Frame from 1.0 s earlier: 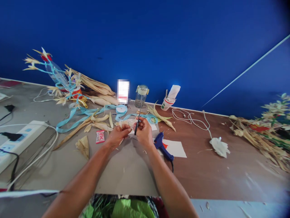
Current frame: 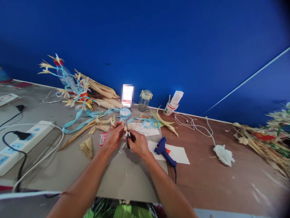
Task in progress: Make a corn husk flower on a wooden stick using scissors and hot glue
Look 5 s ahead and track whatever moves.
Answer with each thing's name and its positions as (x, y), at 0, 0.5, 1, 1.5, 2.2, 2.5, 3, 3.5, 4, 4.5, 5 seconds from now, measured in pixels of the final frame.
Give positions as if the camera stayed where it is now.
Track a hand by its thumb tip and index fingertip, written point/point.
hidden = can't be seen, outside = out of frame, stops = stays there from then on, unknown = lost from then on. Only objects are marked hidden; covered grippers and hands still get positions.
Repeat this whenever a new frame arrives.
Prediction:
black-handled scissors: (128, 134) (127, 135) (127, 135) (130, 133) (127, 135) (127, 135) (128, 135) (137, 130) (140, 134) (137, 133) (140, 135)
small corn husk flower on a stick: (125, 127) (125, 128) (126, 128) (126, 127) (125, 128) (125, 128) (125, 128) (128, 128) (132, 129) (130, 129) (134, 129)
left hand: (126, 124)/(123, 125) (126, 124)/(123, 126) (126, 124)/(123, 126) (125, 123)/(123, 125) (126, 124)/(123, 126) (126, 124)/(123, 126) (125, 124)/(123, 126) (128, 125)/(124, 127) (133, 129)/(130, 131) (135, 130)/(132, 132) (136, 131)/(132, 134)
right hand: (126, 138)/(125, 133) (126, 138)/(124, 134) (127, 138)/(124, 133) (129, 135)/(128, 131) (125, 138)/(125, 134) (126, 138)/(125, 134) (128, 138)/(125, 133) (134, 133)/(138, 127) (140, 135)/(141, 134) (135, 138)/(137, 133) (137, 129)/(136, 128)

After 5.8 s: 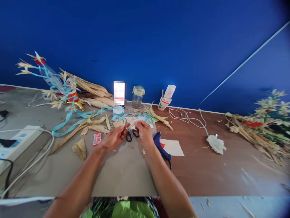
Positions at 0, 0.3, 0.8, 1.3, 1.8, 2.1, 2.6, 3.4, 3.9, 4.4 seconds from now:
left hand: (125, 127)/(129, 126) (126, 128)/(128, 128) (126, 129)/(124, 128) (125, 128)/(126, 126) (127, 128)/(125, 129) (128, 130)/(126, 130) (128, 129)/(125, 129) (128, 129)/(125, 130) (126, 130)/(124, 131) (129, 130)/(128, 129)
right hand: (136, 122)/(136, 126) (135, 122)/(136, 125) (133, 123)/(134, 126) (133, 124)/(133, 127) (129, 125)/(129, 127) (130, 124)/(131, 127) (128, 127)/(129, 130) (129, 127)/(130, 131) (137, 122)/(137, 126) (134, 123)/(135, 127)

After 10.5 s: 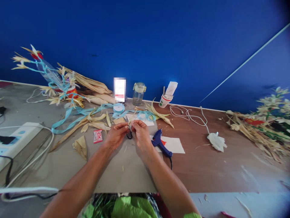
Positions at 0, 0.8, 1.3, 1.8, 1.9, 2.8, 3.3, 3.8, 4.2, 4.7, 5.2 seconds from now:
blue hot glue gun: (159, 142) (159, 142) (159, 142) (159, 142) (158, 142) (151, 133) (135, 132) (134, 131) (135, 131) (134, 131) (132, 133)
small corn husk flower on a stick: (129, 124) (125, 123) (120, 120) (119, 119) (119, 119) (121, 120) stops
left hand: (130, 127)/(129, 124) (125, 123)/(123, 121) (119, 121)/(117, 118) (118, 121)/(117, 118) (119, 121)/(117, 118) (121, 122)/(120, 119) stops
right hand: (132, 122)/(133, 124) (137, 121)/(137, 119) (132, 121)/(133, 125) unknown

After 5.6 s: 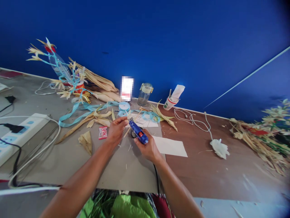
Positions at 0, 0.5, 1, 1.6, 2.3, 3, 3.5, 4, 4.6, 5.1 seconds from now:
blue hot glue gun: (139, 133) (140, 132) (144, 131) (155, 135) (159, 148) stops
right hand: (136, 138)/(138, 138) (137, 138)/(139, 138) (140, 139)/(141, 134) (156, 141)/(154, 133) (166, 156)/(162, 147) (132, 120)/(131, 119) (132, 120)/(132, 119) (132, 120)/(133, 119) (134, 121)/(133, 121) (132, 121)/(133, 122)

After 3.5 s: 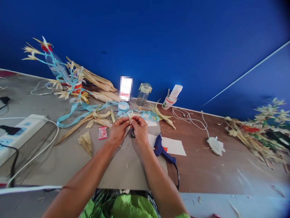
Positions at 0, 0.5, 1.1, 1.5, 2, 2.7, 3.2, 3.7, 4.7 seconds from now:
left hand: (131, 122)/(130, 119) (131, 122)/(130, 120) (131, 121)/(124, 116) (131, 121)/(125, 116) (133, 123)/(130, 120) (131, 121)/(129, 121) (130, 122)/(129, 122) (130, 123)/(129, 121) (135, 125)/(134, 125)

